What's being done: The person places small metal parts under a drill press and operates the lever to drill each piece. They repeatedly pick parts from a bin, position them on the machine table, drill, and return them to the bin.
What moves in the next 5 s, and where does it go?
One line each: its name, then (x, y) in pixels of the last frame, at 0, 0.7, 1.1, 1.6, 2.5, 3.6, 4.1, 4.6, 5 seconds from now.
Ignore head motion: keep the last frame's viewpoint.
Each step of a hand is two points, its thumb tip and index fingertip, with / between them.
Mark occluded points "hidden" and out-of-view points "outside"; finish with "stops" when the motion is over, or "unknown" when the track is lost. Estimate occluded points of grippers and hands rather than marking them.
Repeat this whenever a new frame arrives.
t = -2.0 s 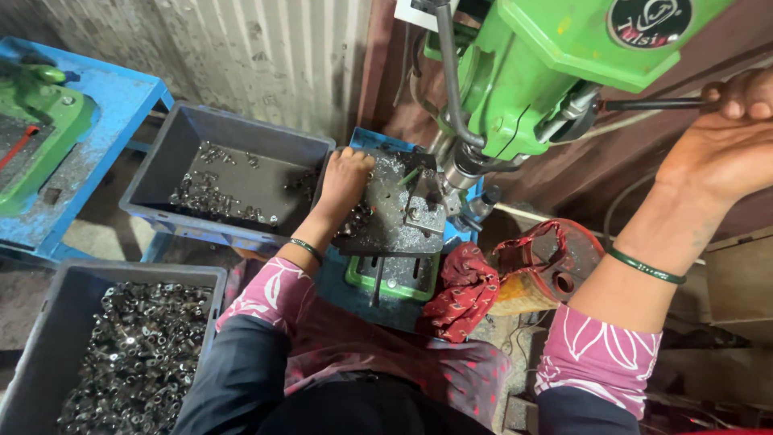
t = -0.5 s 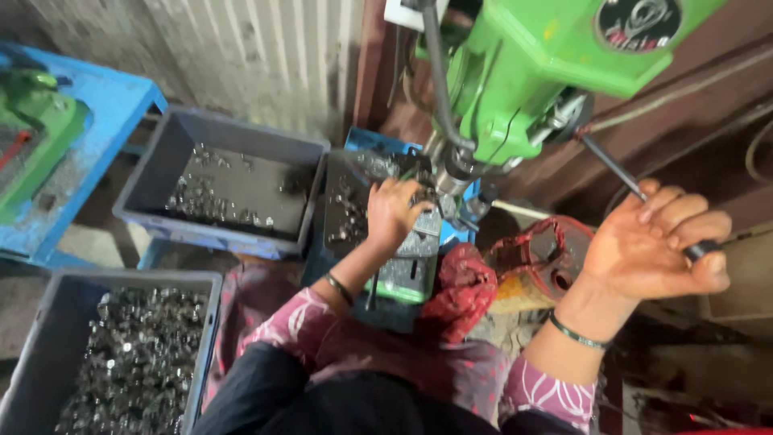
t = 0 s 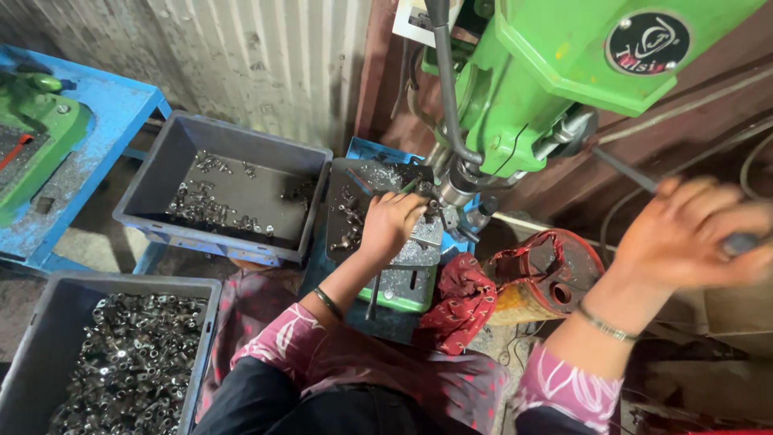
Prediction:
black drill press feed lever: (655, 190) (634, 202) (675, 106) (676, 129) (639, 207) (671, 114) stops
small metal part: hidden hidden hidden hidden hidden hidden hidden (377, 194) (423, 206)
left hand: (426, 211)/(423, 202) (422, 203)/(415, 203) (418, 197)/(408, 202) (417, 218)/(419, 203) (409, 209)/(410, 193) (314, 180)/(303, 172) (347, 197)/(355, 194) (384, 202)/(377, 185) (429, 214)/(417, 199)
right hand: outside/(707, 232) (726, 270)/(666, 258) outside/(765, 119) outside/(750, 160) (735, 276)/(673, 259) (772, 96)/(744, 99) outside/(752, 114) outside/(750, 143) outside/(746, 142)

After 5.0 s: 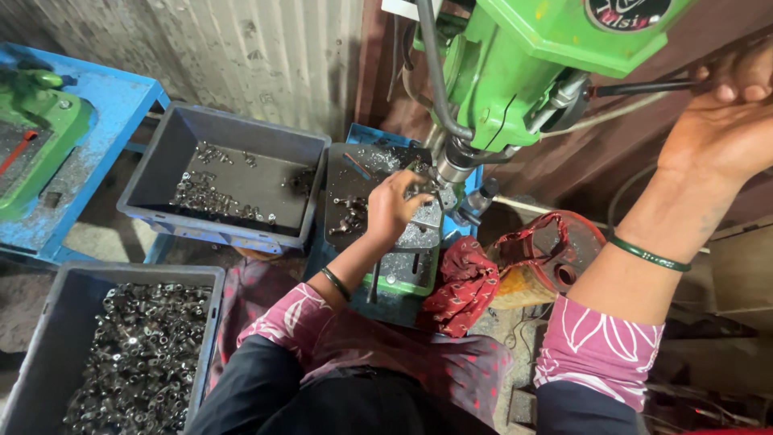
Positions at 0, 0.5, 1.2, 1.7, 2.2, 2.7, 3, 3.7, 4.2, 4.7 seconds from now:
black drill press feed lever: (673, 86) (671, 136) (633, 180) (671, 89) (672, 120) (629, 179) (632, 179) (673, 93) (679, 92) (679, 94)
small metal part: hidden hidden hidden hidden hidden hidden hidden hidden (365, 191) (422, 191)
left hand: (429, 198)/(417, 182) (425, 196)/(415, 182) (419, 189)/(415, 188) (412, 190)/(404, 183) (422, 196)/(417, 187) (416, 199)/(419, 179) (407, 194)/(415, 176) (347, 199)/(346, 182) (369, 202)/(365, 184) (422, 199)/(416, 186)
right hand: outside/(754, 111) outside/(717, 182) (740, 248)/(675, 233) outside/(755, 111) outside/(736, 160) (729, 249)/(662, 236) (737, 243)/(668, 229) (771, 95)/(747, 124) outside/(754, 125) outside/(758, 131)

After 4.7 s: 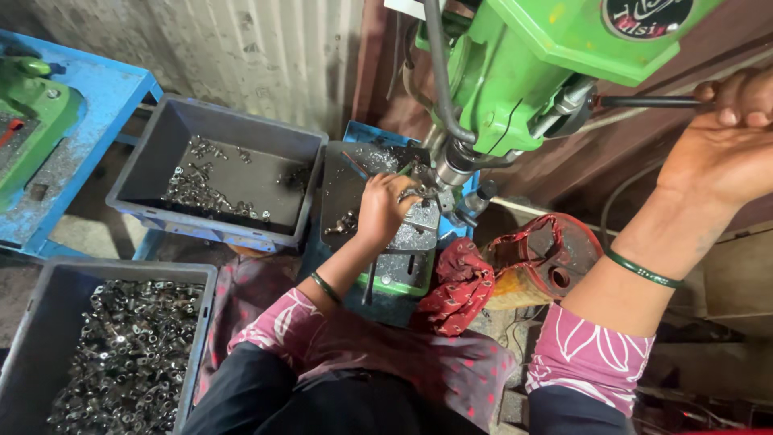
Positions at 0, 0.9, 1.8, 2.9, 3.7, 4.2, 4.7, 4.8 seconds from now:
black drill press feed lever: (679, 101) (625, 189) (695, 81) (635, 188) (682, 90) stops
small metal part: hidden hidden hidden hidden hidden (375, 204) (415, 193) (417, 193)
left hand: (419, 200)/(413, 186) (406, 200)/(414, 183) (419, 183)/(418, 194) (419, 194)/(419, 184) (334, 182)/(322, 150) (377, 215)/(373, 194) (418, 204)/(415, 185) (420, 204)/(418, 182)
right hand: outside/(755, 141) (717, 256)/(656, 244) outside (746, 244)/(667, 250) outside/(764, 57) outside/(769, 86) outside/(758, 116) outside/(758, 118)

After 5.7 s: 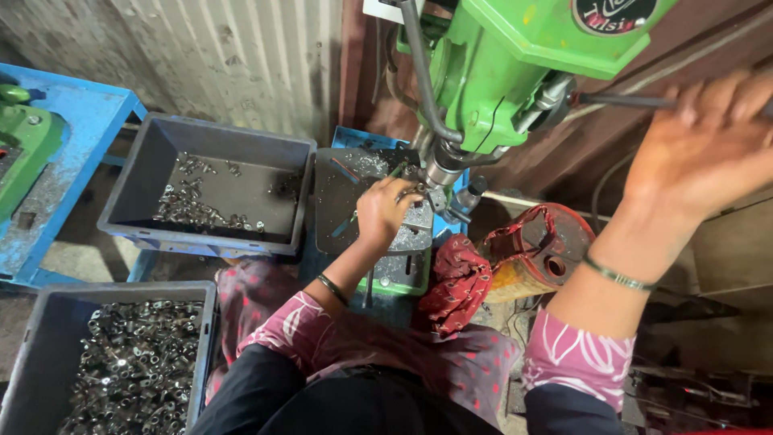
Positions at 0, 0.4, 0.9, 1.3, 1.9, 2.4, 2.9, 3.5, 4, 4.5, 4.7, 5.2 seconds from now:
black drill press feed lever: (659, 103) (623, 171) (636, 171) (669, 67) (670, 69) (663, 127) (623, 177) (667, 88) (658, 86) stops
small metal part: hidden hidden hidden hidden hidden hidden hidden hidden (369, 196) (412, 194) stops
left hand: (420, 196)/(410, 186) (419, 195)/(410, 187) (417, 194)/(415, 190) (407, 188)/(399, 187) (410, 201)/(406, 192) (411, 206)/(413, 187) (404, 205)/(412, 182) (372, 182)/(375, 176) (373, 206)/(363, 192) (414, 205)/(411, 187) (418, 199)/(411, 184) (416, 198)/(407, 190)
right hand: outside/(724, 138) (736, 223)/(654, 224) (758, 224)/(676, 226) outside/(749, 69) outside/(746, 82) outside/(708, 178) (724, 243)/(654, 229) outside/(743, 123) (761, 79)/(731, 109) (772, 84)/(729, 118) (771, 91)/(725, 122) outside/(725, 122)

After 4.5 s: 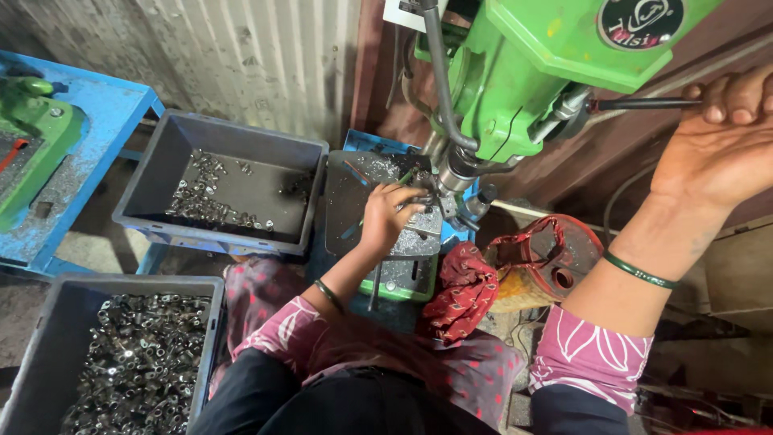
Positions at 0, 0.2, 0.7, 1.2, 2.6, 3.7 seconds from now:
black drill press feed lever: (674, 103) (675, 102) (672, 105) (676, 141) (680, 129) (649, 178)
left hand: (423, 211)/(421, 193) (427, 205)/(421, 189) (426, 204)/(417, 195) (427, 206)/(417, 200) (409, 183)/(400, 187) (423, 201)/(421, 192)
right hand: outside/(747, 136) outside/(743, 140) outside/(743, 140) outside/(727, 181) outside/(739, 157) (763, 231)/(705, 238)

